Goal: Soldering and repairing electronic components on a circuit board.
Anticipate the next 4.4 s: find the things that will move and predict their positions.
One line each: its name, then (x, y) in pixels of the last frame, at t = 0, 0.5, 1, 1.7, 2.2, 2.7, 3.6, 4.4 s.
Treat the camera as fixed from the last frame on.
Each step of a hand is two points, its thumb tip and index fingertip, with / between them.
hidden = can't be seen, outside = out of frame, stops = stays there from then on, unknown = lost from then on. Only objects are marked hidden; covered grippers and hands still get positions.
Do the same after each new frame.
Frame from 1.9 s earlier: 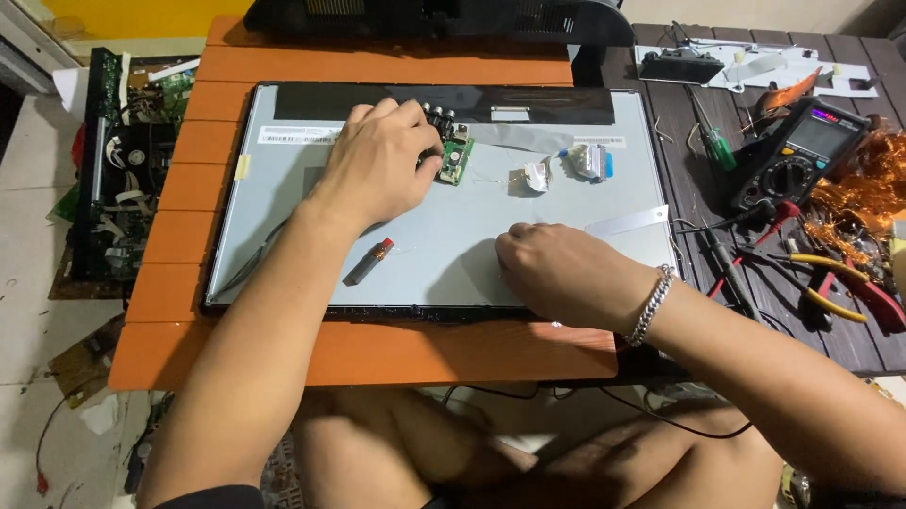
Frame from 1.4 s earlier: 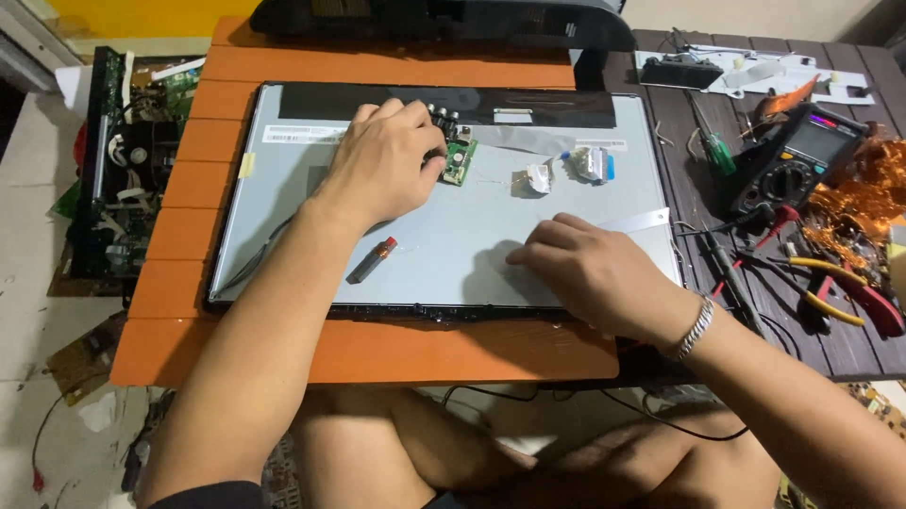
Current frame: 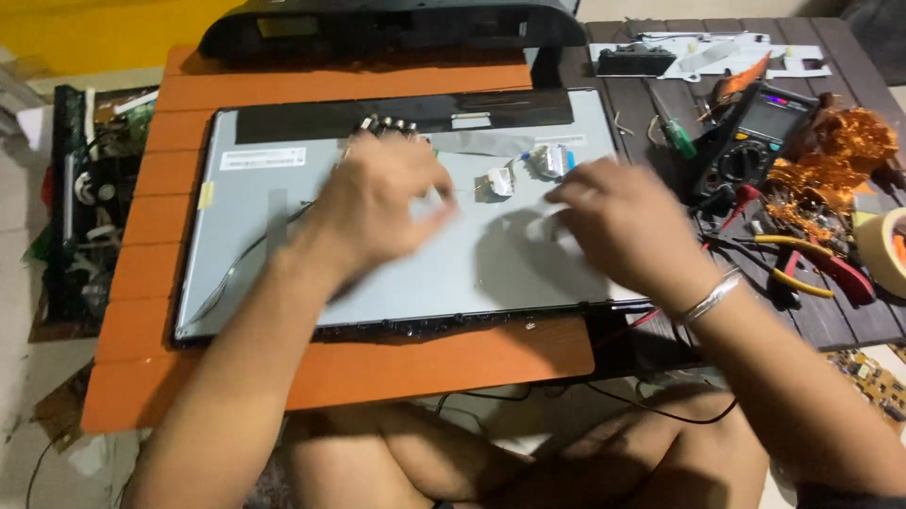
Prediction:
silver utility knife blade: (597, 215) (583, 219) (522, 273) (520, 273) (522, 276) (538, 270) (526, 274) (525, 276)
left hand: (448, 201)/(445, 200) (473, 281)/(481, 270) (472, 286)/(463, 272) (467, 282)/(459, 274) (470, 278)/(461, 271) (472, 285)/(472, 283) (526, 408)/(521, 410) (463, 283)/(461, 285)
right hand: (559, 225)/(553, 204) (615, 225)/(615, 210) (556, 278)/(544, 271) (546, 277)/(537, 274) (544, 280)/(536, 277) (564, 266)/(551, 264) (559, 269)/(543, 261) (548, 275)/(544, 273)

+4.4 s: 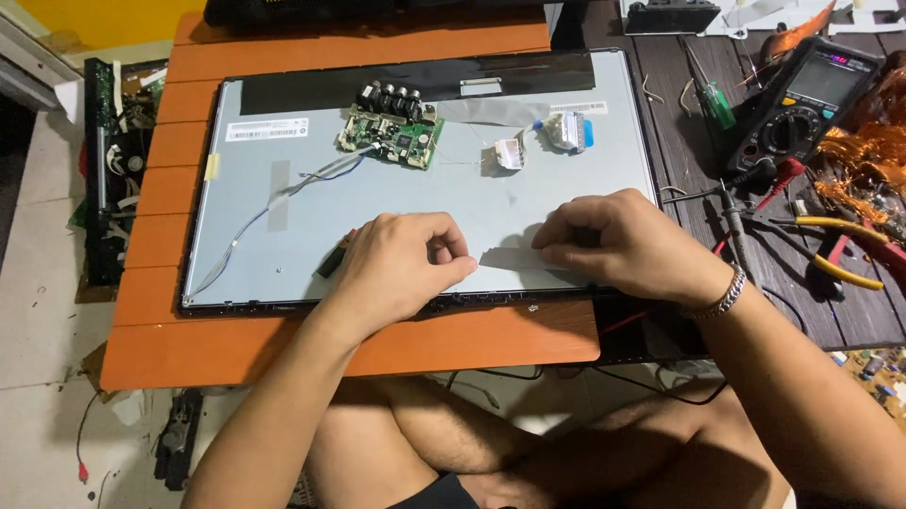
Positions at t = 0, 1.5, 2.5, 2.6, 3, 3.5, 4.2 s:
silver utility knife blade: (521, 260) (569, 219) (551, 222) (552, 221) (550, 220) (549, 225) (548, 230)
left hand: (458, 267)/(456, 269) (527, 378)/(523, 332) (579, 362)/(531, 301) (577, 364)/(532, 305) (568, 366)/(526, 303) (563, 368)/(532, 307) (558, 372)/(532, 309)
right hand: (548, 259)/(545, 256) (609, 227)/(603, 220) (584, 224)/(571, 215) (587, 224)/(574, 215) (584, 223)/(573, 209) (578, 225)/(568, 217) (575, 229)/(563, 221)

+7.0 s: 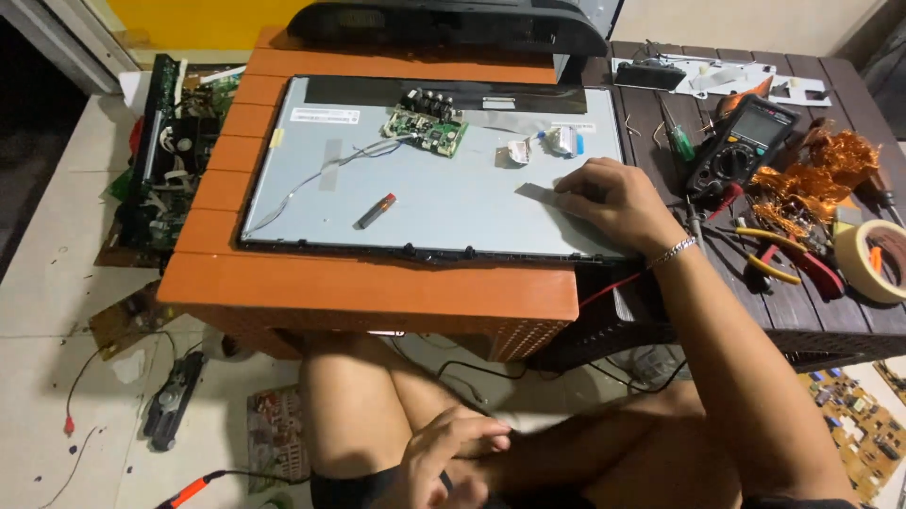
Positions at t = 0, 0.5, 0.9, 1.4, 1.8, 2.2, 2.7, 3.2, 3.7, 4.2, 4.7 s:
small green circuit board: (426, 127) (426, 127) (426, 127) (426, 127) (426, 127) (426, 127) (426, 127) (403, 121) (392, 124) (438, 135) (437, 156)
silver utility knife blade: (544, 195) (557, 181) (545, 183) (542, 184) (546, 193) (538, 197) (535, 208) (547, 210) (556, 223) stops
flat ribbon cable with blue end: (544, 143) (544, 143) (544, 143) (544, 143) (544, 143) (544, 143) (544, 143) (544, 143) (516, 159) (531, 164) (541, 168)
left hand: (482, 484)/(500, 432) (312, 417)/(307, 400) (354, 425)/(345, 417) (320, 471)/(312, 456) (300, 434)/(295, 423) (358, 406)/(351, 387) (493, 173)/(495, 148) (491, 156)/(485, 147) (475, 130)/(481, 127) (419, 113)/(438, 87) (430, 135)/(432, 113)
right hand: (560, 203)/(558, 189) (570, 200)/(563, 184) (564, 198)/(558, 185) (564, 200)/(556, 186) (568, 206)/(560, 192) (556, 213)/(554, 198) (555, 219)/(554, 205) (558, 198)/(558, 184) (531, 159)/(524, 148) (554, 151)/(548, 153) (557, 129)/(550, 121)

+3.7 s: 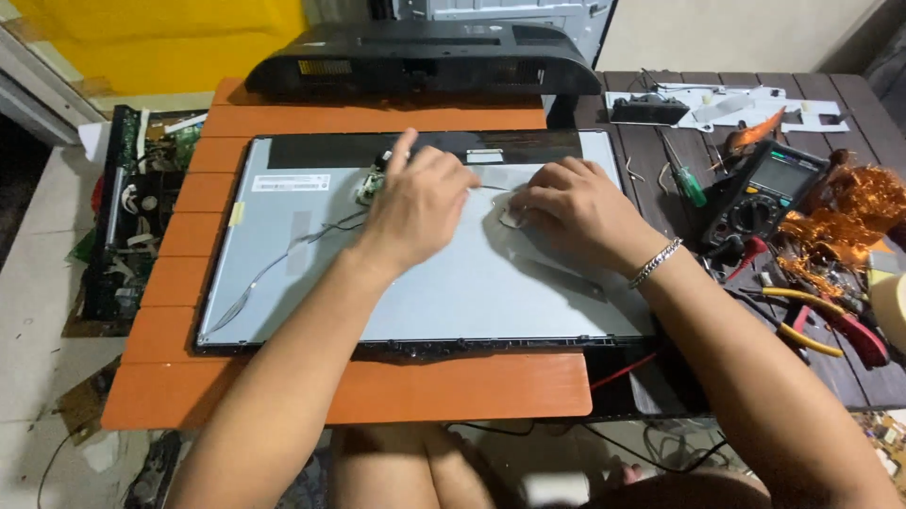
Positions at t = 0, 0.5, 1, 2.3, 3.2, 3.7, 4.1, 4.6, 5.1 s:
small green circuit board: (374, 181) (426, 187) (425, 209) (426, 216) (429, 220) (442, 220) stops
flat ribbon cable with blue end: (511, 213) (528, 217) (539, 224) (579, 207) (579, 202) (601, 198) (602, 201) (604, 200) hidden
left hand: (464, 191)/(470, 186) (401, 174)/(421, 144) (415, 196)/(417, 170) (413, 199)/(419, 175) (419, 197)/(426, 175) (455, 214)/(451, 210) (440, 203)/(437, 206) (442, 198)/(441, 200) (435, 200)/(439, 201)
right hand: (527, 219)/(519, 207) (552, 209)/(546, 210) (554, 187)/(547, 179) (498, 212)/(489, 209) (506, 207)/(506, 204) (512, 205)/(514, 201) (513, 205)/(515, 200) (514, 204)/(516, 199) (525, 202)/(524, 197)

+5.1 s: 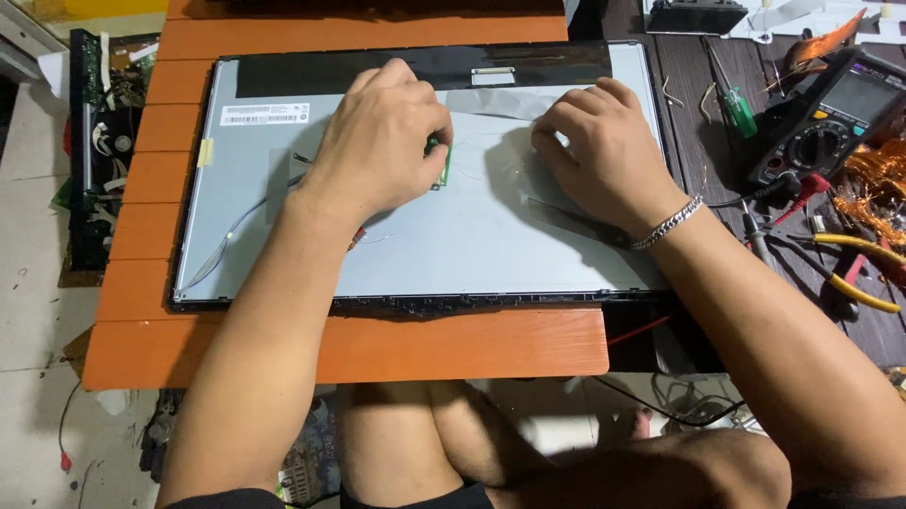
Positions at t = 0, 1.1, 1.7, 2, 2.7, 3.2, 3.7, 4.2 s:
small green circuit board: (437, 163) (437, 156) (436, 156) (419, 157) (416, 160) (422, 164) (430, 167) (432, 168)
left hand: (433, 139)/(438, 140) (420, 145)/(441, 115) (429, 157)/(439, 116) (421, 156)/(437, 112) (410, 160)/(427, 122) (411, 167)/(425, 126) (416, 169)/(432, 129) (417, 164)/(435, 129)
right hand: (543, 138)/(543, 132) (545, 159)/(553, 155) (575, 172)/(570, 123) (580, 160)/(564, 114) outside (713, 97)/(713, 100) (758, 23)/(760, 30) outside

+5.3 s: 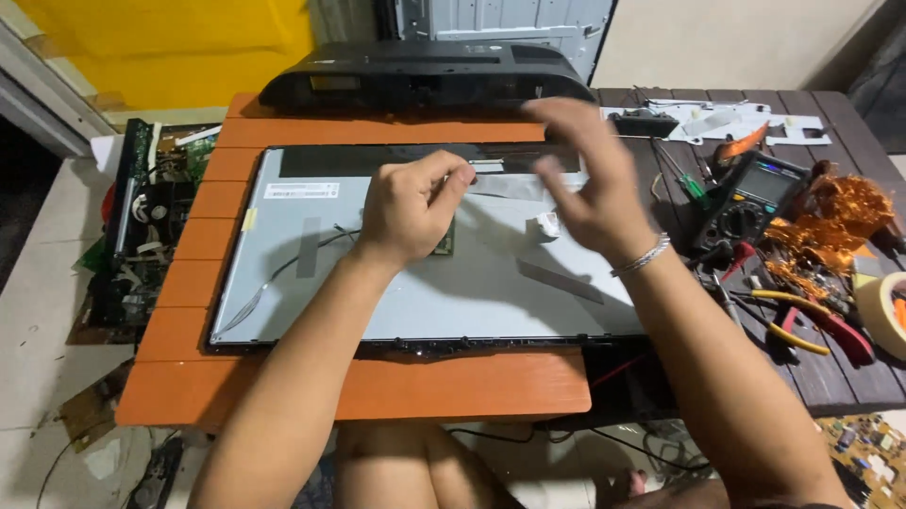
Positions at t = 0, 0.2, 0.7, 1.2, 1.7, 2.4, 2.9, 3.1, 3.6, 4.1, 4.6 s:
flat ribbon cable with blue end: (545, 225) (545, 225) (545, 225) (568, 172) (541, 200) (540, 212) stops
thin short piece of wire: (488, 173) (492, 173) (475, 158) (461, 154) (367, 135) hidden hidden hidden hidden hidden hidden
left hand: (466, 165)/(467, 187) (467, 166)/(471, 187) (449, 157)/(448, 169) (434, 157)/(434, 165) (325, 165)/(327, 168) (231, 304)/(239, 305) (215, 303)/(221, 309) (214, 307)/(222, 313) (216, 308)/(219, 310) (218, 308)/(222, 314) (224, 305)/(232, 308)
right hand: (533, 156)/(532, 110) (513, 185)/(510, 181) (586, 198)/(595, 180) (579, 177)/(584, 146) (561, 227)/(539, 183) (379, 300)/(368, 290) (316, 318)/(320, 317) (310, 335)/(311, 334) (312, 342)/(298, 329) (319, 338)/(293, 334) (318, 327)/(318, 321)

